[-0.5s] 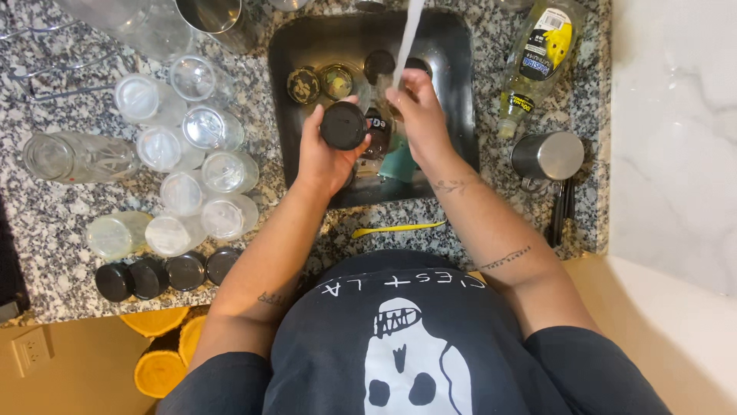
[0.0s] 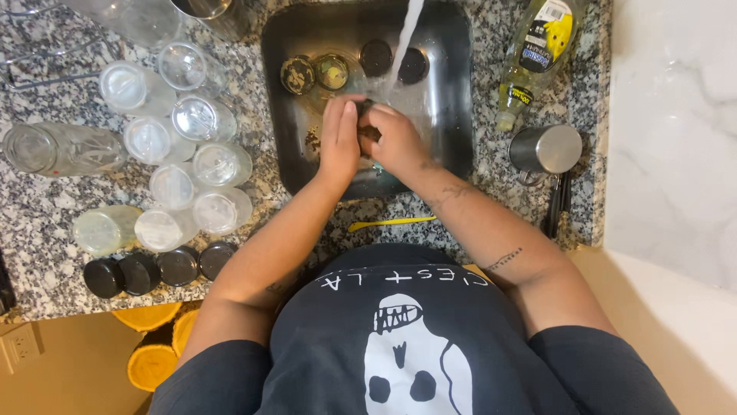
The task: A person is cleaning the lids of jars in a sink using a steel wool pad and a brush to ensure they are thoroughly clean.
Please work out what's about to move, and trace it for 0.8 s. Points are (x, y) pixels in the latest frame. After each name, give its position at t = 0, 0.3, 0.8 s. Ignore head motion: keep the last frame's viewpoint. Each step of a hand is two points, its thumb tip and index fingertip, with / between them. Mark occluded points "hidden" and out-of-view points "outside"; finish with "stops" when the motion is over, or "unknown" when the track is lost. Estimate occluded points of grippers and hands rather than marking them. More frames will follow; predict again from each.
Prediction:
black jar lid: (362, 113) (364, 106) (392, 96)
steel wool pad: (368, 130) (373, 123) (458, 122)
left hand: (345, 104)/(363, 100) (345, 96)/(370, 85) (370, 78)/(403, 77)
right hand: (354, 136)/(361, 126) (356, 130)/(360, 118) (459, 112)/(461, 102)

